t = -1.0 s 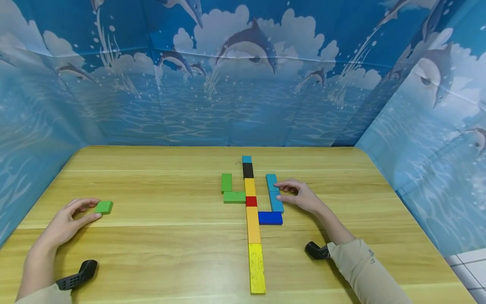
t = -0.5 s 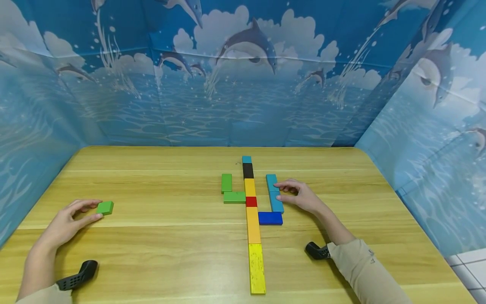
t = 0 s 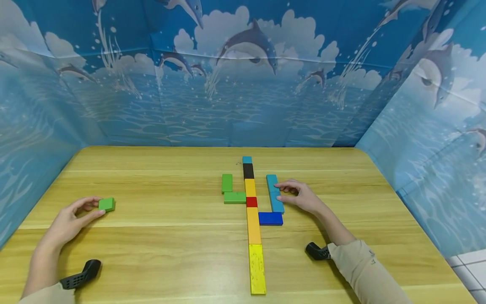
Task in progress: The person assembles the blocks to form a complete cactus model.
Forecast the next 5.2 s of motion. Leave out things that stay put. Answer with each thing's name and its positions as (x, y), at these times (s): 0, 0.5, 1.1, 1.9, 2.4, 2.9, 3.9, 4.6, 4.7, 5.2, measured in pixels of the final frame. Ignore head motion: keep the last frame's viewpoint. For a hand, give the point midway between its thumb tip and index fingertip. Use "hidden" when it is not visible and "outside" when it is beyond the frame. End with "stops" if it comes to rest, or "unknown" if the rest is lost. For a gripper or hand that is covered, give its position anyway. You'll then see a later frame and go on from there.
small green cube block: (107, 204) (127, 192) (166, 178) (200, 170) (210, 168) (218, 167) (225, 168) (227, 169) (227, 170) hidden
left hand: (109, 204) (131, 192) (171, 177) (206, 170) (216, 167) (224, 167) (230, 167) stops

